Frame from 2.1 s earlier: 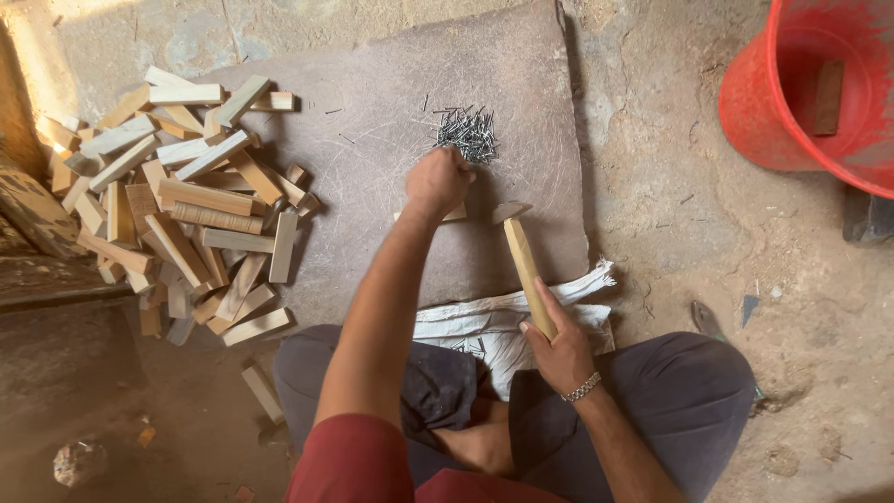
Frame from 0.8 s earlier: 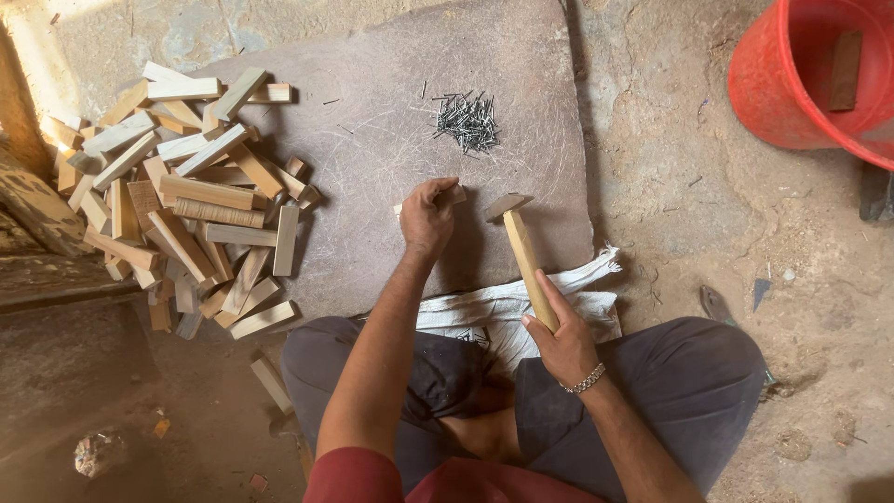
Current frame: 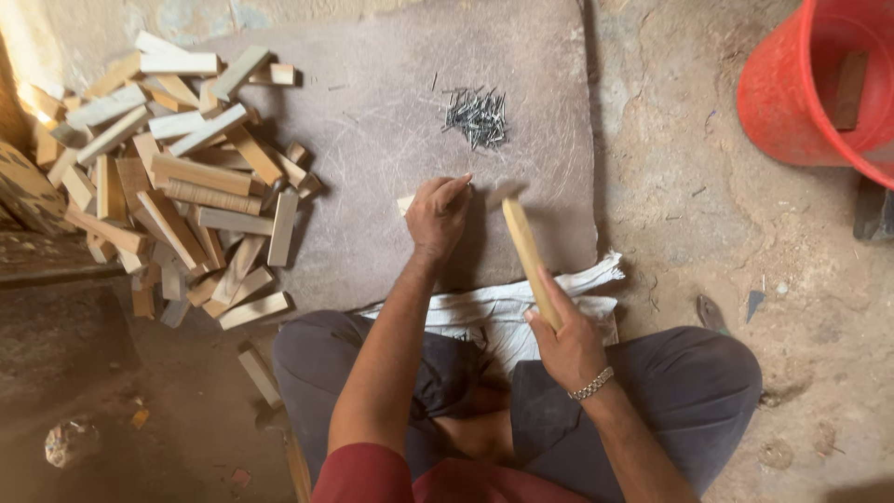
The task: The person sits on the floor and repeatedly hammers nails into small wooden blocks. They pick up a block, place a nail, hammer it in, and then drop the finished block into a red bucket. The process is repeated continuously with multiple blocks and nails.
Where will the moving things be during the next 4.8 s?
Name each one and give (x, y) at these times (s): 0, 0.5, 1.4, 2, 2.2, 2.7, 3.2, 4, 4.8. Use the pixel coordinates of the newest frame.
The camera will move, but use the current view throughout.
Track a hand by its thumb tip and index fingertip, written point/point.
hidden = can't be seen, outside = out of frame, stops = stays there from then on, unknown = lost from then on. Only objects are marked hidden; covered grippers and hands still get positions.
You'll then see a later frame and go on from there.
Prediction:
wooden-handled hammer: (528, 254) (508, 215) (535, 283) (554, 301) (545, 288) (541, 283) (546, 286) (546, 283) (543, 293)
pale wooden block: (432, 200) (435, 196) (433, 189) (594, 142) (658, 123) (860, 64) stops
grey and tan wooden block: (282, 228) (282, 228) (282, 228) (282, 228) (282, 228) (387, 223) (436, 212) (440, 211) (442, 206)
left hand: (467, 186)/(467, 177) (470, 190)/(439, 145) (430, 199)/(430, 193) (587, 212)/(576, 179) (322, 228)/(306, 219) (380, 228)/(385, 219) (432, 190)/(433, 189) (448, 166)/(446, 164) (459, 199)/(458, 190)
right hand: (527, 312)/(545, 263) (514, 280)/(527, 230) (525, 321)/(542, 279) (545, 326)/(556, 281) (539, 325)/(553, 278) (533, 319)/(549, 275) (538, 319)/(553, 276) (534, 322)/(552, 275) (533, 331)/(549, 283)

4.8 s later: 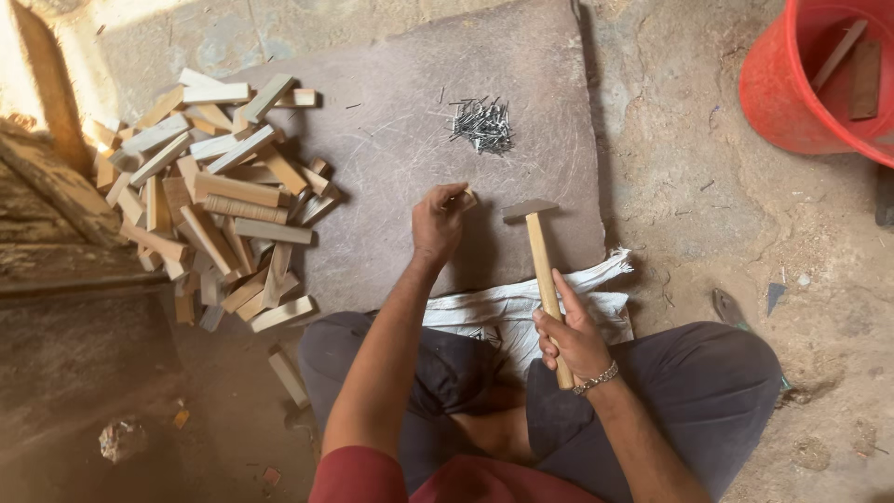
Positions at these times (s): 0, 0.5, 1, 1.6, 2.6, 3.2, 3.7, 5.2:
wooden-handled hammer: (545, 281) (543, 274) (525, 232) (527, 225) (521, 244) (556, 269) (555, 265) (539, 273)
grey and tan wooden block: (450, 204) (451, 206) (452, 208) (461, 206) (459, 209) (438, 222) (449, 215) (439, 215)
left hand: (466, 197)/(464, 189) (465, 191)/(462, 187) (472, 199)/(469, 179) (487, 208)/(454, 160) (479, 210)/(455, 162) (424, 222)/(397, 219) (442, 156)/(436, 157) (459, 196)/(460, 189)
right hand: (535, 316)/(552, 273) (534, 310)/(551, 268) (523, 295)/(542, 249) (521, 288)/(540, 249) (530, 294)/(535, 255) (544, 317)/(566, 274) (546, 315)/(568, 271) (537, 324)/(554, 277)

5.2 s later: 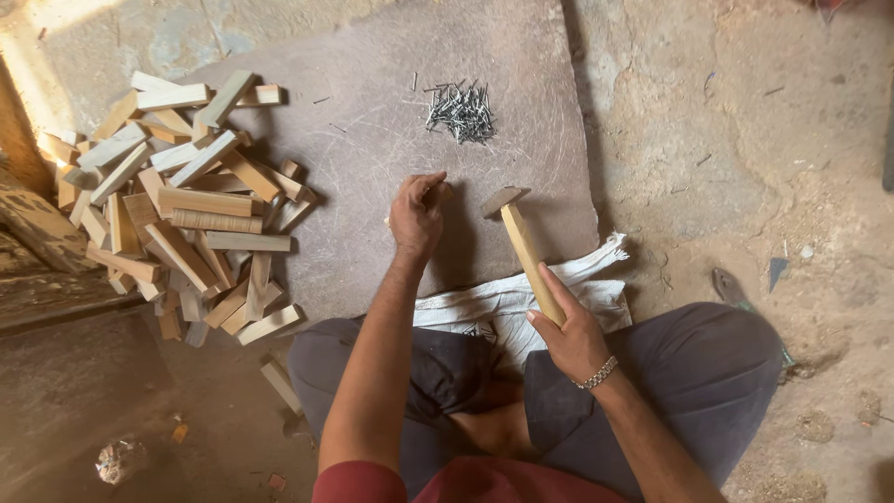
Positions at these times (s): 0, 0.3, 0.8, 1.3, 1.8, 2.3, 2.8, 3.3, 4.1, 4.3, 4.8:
wooden-handled hammer: (529, 261) (529, 257) (492, 222) (487, 227) (527, 282) (533, 296) (518, 278) (526, 267) stops
grey and tan wooden block: (422, 205) (421, 203) (419, 204) (422, 203) (404, 195) (825, 25) outside hidden hidden hidden hidden
light brown wooden block: (284, 183) (284, 183) (284, 183) (284, 183) hidden hidden hidden hidden (422, 215) (413, 205) (416, 202)
left hand: (442, 184)/(442, 176) (441, 184)/(445, 176) (452, 187)/(418, 152) (450, 196)/(413, 150) (408, 203)/(396, 196) (778, 73)/(756, 88) (440, 182)/(428, 167) (293, 180)/(280, 173) (399, 230)/(394, 221) (383, 222)/(383, 244) (451, 132)/(434, 135)
right hand: (530, 315)/(546, 265) (528, 312)/(543, 261) (498, 281)/(507, 234) (495, 273)/(500, 233) (518, 314)/(534, 274) (521, 305)/(533, 270) (517, 309)/(528, 265) (521, 306)/(541, 263) (515, 307)/(531, 260) stops

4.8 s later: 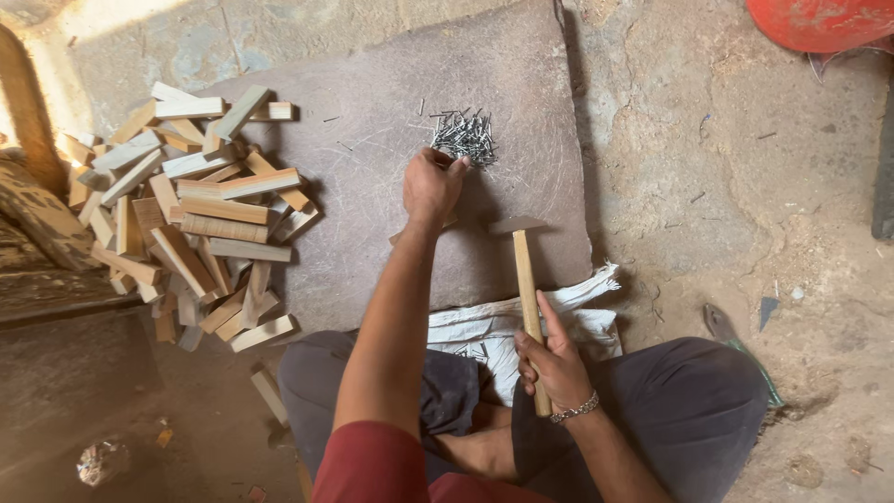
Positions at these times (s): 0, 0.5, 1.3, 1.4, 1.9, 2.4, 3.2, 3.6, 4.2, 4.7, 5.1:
wooden-handled hammer: (528, 299) (525, 298) (520, 303) (519, 302) (519, 296) (476, 263) (497, 264) (534, 289) (539, 280) (524, 286) (487, 292)
left hand: (463, 164)/(447, 166) (446, 179)/(440, 187) (435, 226)/(433, 221) (434, 219)/(433, 214) (431, 214)/(432, 213) (440, 221)/(409, 190) (435, 228)/(417, 191) (394, 226)/(378, 235) (463, 166)/(458, 171) (448, 179)/(446, 178) (422, 230)/(422, 223)
right hand: (517, 336)/(536, 292) (513, 338)/(535, 291) (510, 347)/(529, 296) (512, 347)/(531, 296) (513, 342)/(531, 293) (482, 322)/(491, 279) (499, 320)/(510, 279) (529, 341)/(546, 298) (526, 327)/(555, 280) (518, 344)/(536, 297) (491, 346)/(501, 299)

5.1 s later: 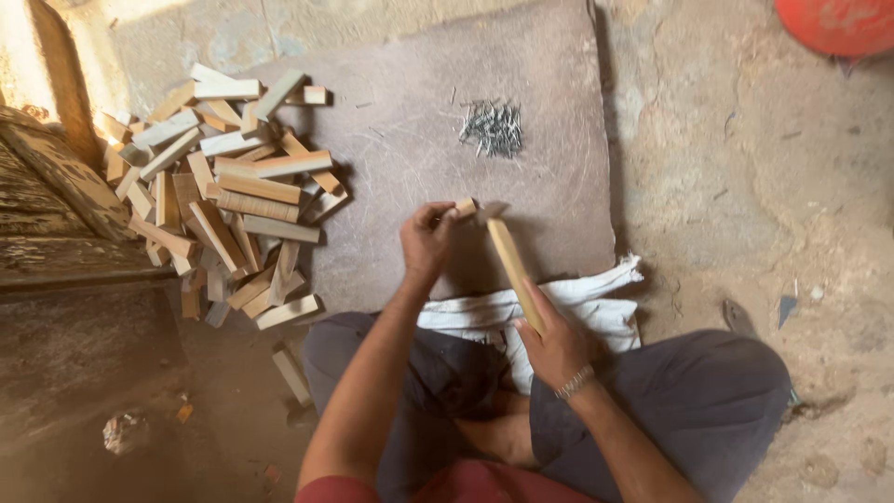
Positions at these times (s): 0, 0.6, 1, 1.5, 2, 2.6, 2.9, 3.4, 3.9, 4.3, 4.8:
wooden-handled hammer: (515, 272) (535, 275) (529, 271) (509, 235) (513, 241) (533, 286) (544, 238) (528, 298) (544, 280) (536, 284) (560, 278)
light brown wooden block: (450, 214) (441, 214) (440, 221) (445, 215) (442, 211) (463, 186) (886, 100) hidden hidden hidden hidden
orange and white wooden block: (289, 165) (289, 165) (289, 165) (289, 165) (289, 165) hidden hidden hidden (273, 145) (373, 180) (455, 223)
left hand: (451, 213)/(452, 206) (463, 201)/(460, 197) (469, 202)/(467, 196) (472, 205)/(442, 170) (458, 214)/(436, 169) (483, 200)/(477, 205) (833, 144)/(841, 139) (448, 226)/(445, 219) (314, 173)/(309, 153) (361, 177)/(377, 162) (449, 223)/(458, 217)
right hand: (518, 324)/(529, 279) (530, 324)/(548, 281) (527, 319)/(542, 275) (519, 294)/(526, 244) (522, 301)/(530, 258) (522, 329)/(537, 292) (537, 325)/(544, 289) (530, 328)/(541, 292) (534, 317)/(554, 279) (527, 312)/(546, 274) (547, 308)/(563, 271)

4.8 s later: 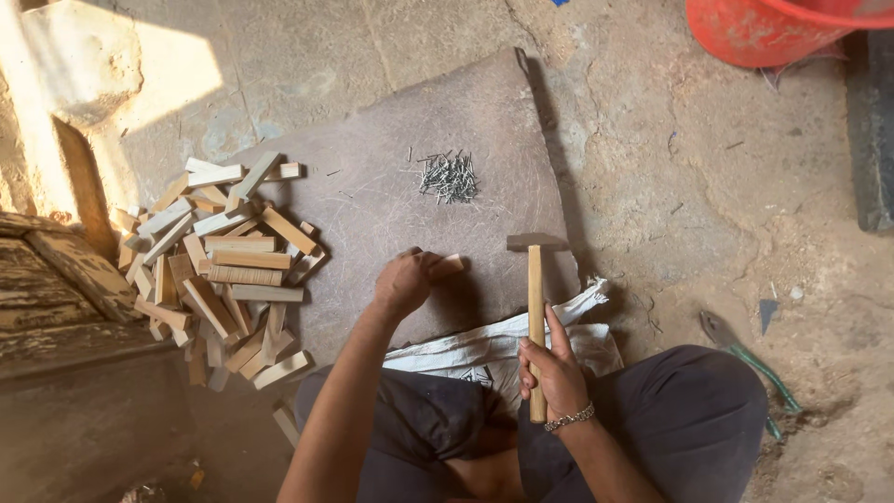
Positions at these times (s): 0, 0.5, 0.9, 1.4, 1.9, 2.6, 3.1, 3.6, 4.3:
wooden-handled hammer: (536, 312) (539, 310) (521, 342) (524, 344) (523, 334) (491, 306) (492, 281) (505, 311) (519, 321)
left hand: (430, 269)/(440, 262) (442, 202)/(436, 203) (434, 221)/(431, 220) (438, 273)/(440, 268) (449, 255)/(451, 251) (457, 260)/(451, 248) (465, 265)/(433, 229) (452, 268)/(440, 235) (429, 284)/(422, 267)
right hand: (523, 343)/(542, 305) (527, 339)/(546, 304) (514, 378)/(532, 333) (514, 380)/(529, 335) (527, 357)/(518, 335) (492, 360)/(505, 313) (495, 346)/(510, 306) (505, 362)/(518, 319) (510, 353)/(528, 310)

